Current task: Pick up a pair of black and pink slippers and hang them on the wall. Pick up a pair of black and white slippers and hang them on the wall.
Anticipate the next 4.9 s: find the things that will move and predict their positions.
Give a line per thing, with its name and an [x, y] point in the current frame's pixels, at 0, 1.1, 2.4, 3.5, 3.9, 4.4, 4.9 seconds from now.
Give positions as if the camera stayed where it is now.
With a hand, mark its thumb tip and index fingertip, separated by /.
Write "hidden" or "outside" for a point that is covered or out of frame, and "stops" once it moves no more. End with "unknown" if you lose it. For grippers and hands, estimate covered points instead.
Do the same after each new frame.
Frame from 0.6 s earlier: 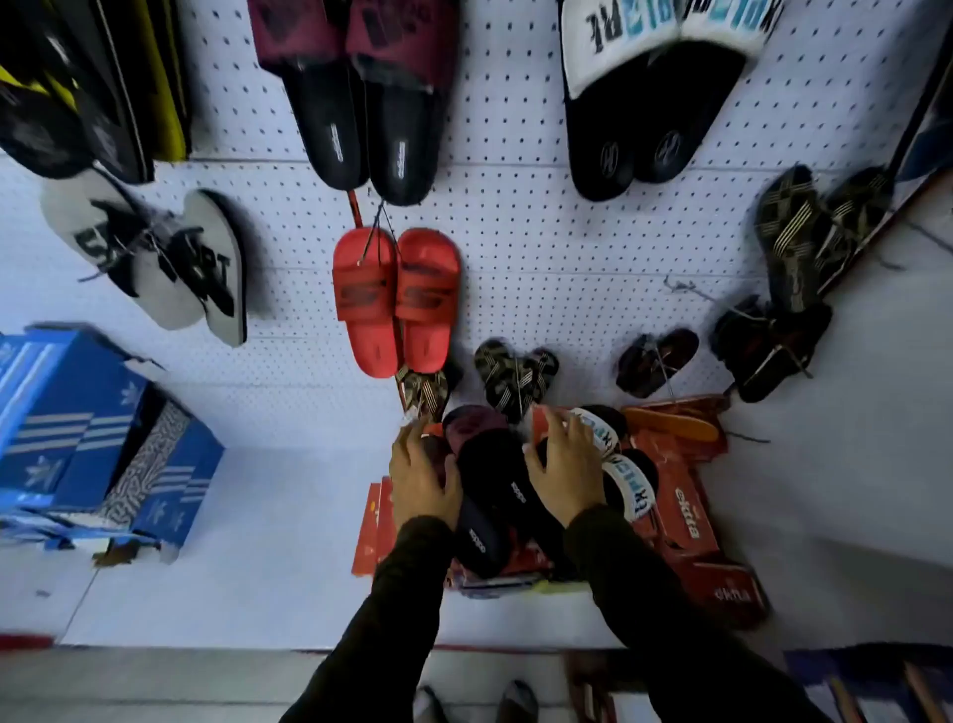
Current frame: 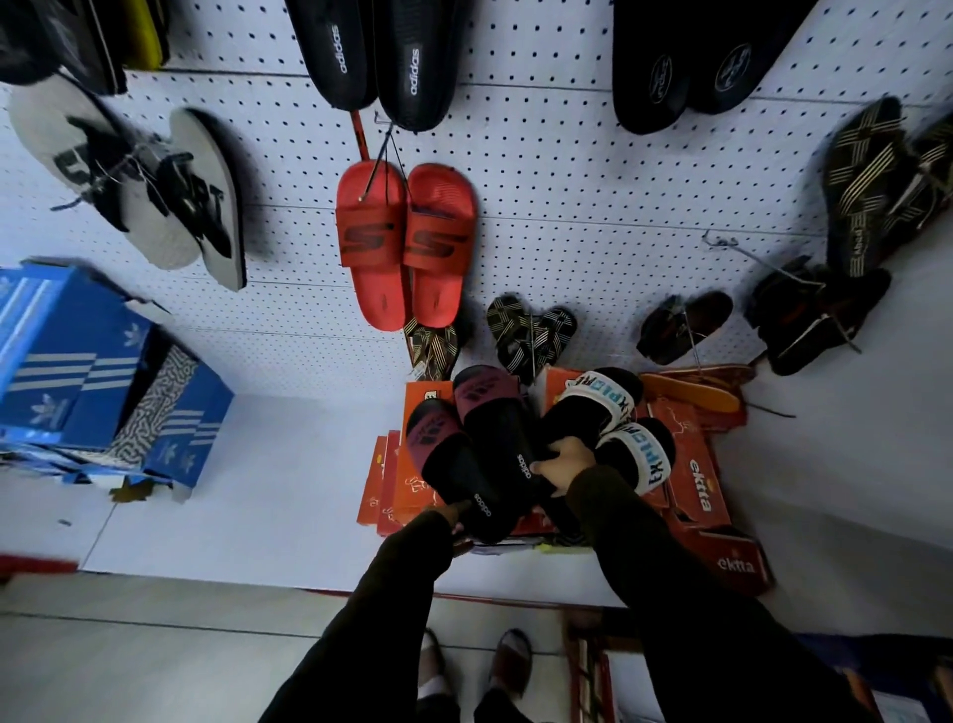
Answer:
pair of black and pink Adidas slippers: [478, 452] [355, 114] outside stops
pair of black and white Explore slippers: [614, 435] hidden hidden [603, 444] [600, 436] [656, 300] outside
left hand: [476, 509]/[471, 515] [275, 238]/[251, 207] [307, 170]/[281, 148] [549, 441]/[535, 430] [543, 464]/[525, 458] [556, 379]/[530, 356] [636, 165]/[589, 133]
right hand: [530, 468]/[540, 458] [460, 256]/[485, 214] [425, 195]/[456, 171] [587, 512]/[600, 504] [609, 503]/[615, 490] [683, 392]/[703, 359] [861, 157]/[902, 103]

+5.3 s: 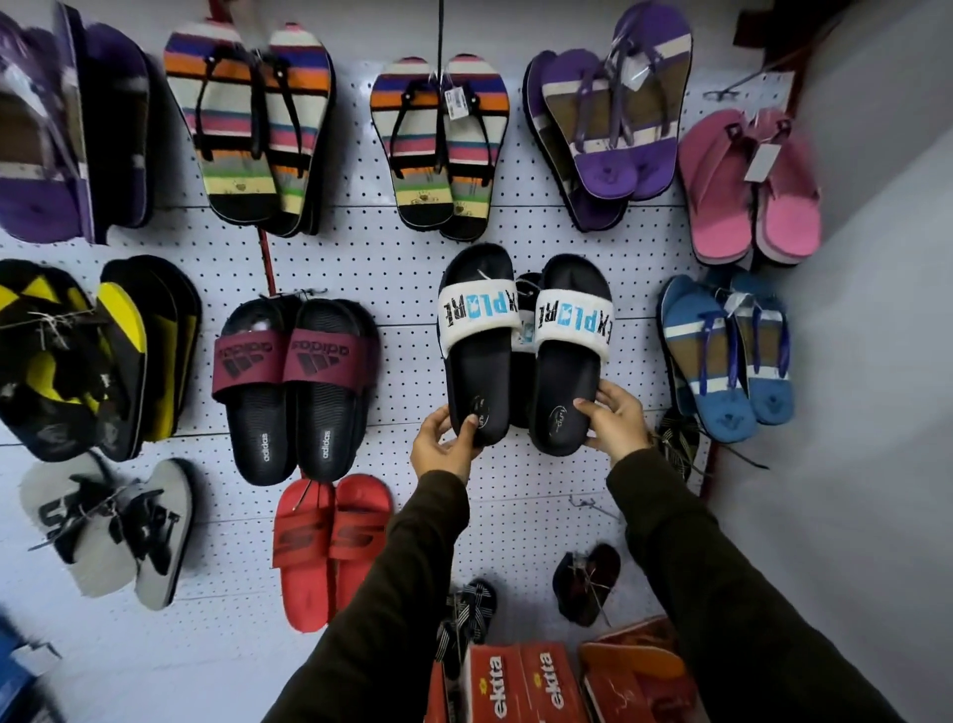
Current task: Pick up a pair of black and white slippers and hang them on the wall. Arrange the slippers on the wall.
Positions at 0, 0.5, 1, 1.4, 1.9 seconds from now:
pair of black and white Explore slippers: [524, 347] [516, 367] [508, 357] [506, 358] [490, 357]
left hand: [472, 419]/[452, 411] [480, 409]/[448, 376] [505, 384]/[493, 342] [398, 393]/[388, 351] [268, 407]/[255, 368]
right hand: [578, 405]/[585, 382] [556, 392]/[587, 348] [530, 381]/[545, 338] [450, 388]/[461, 348] [302, 413]/[305, 364]

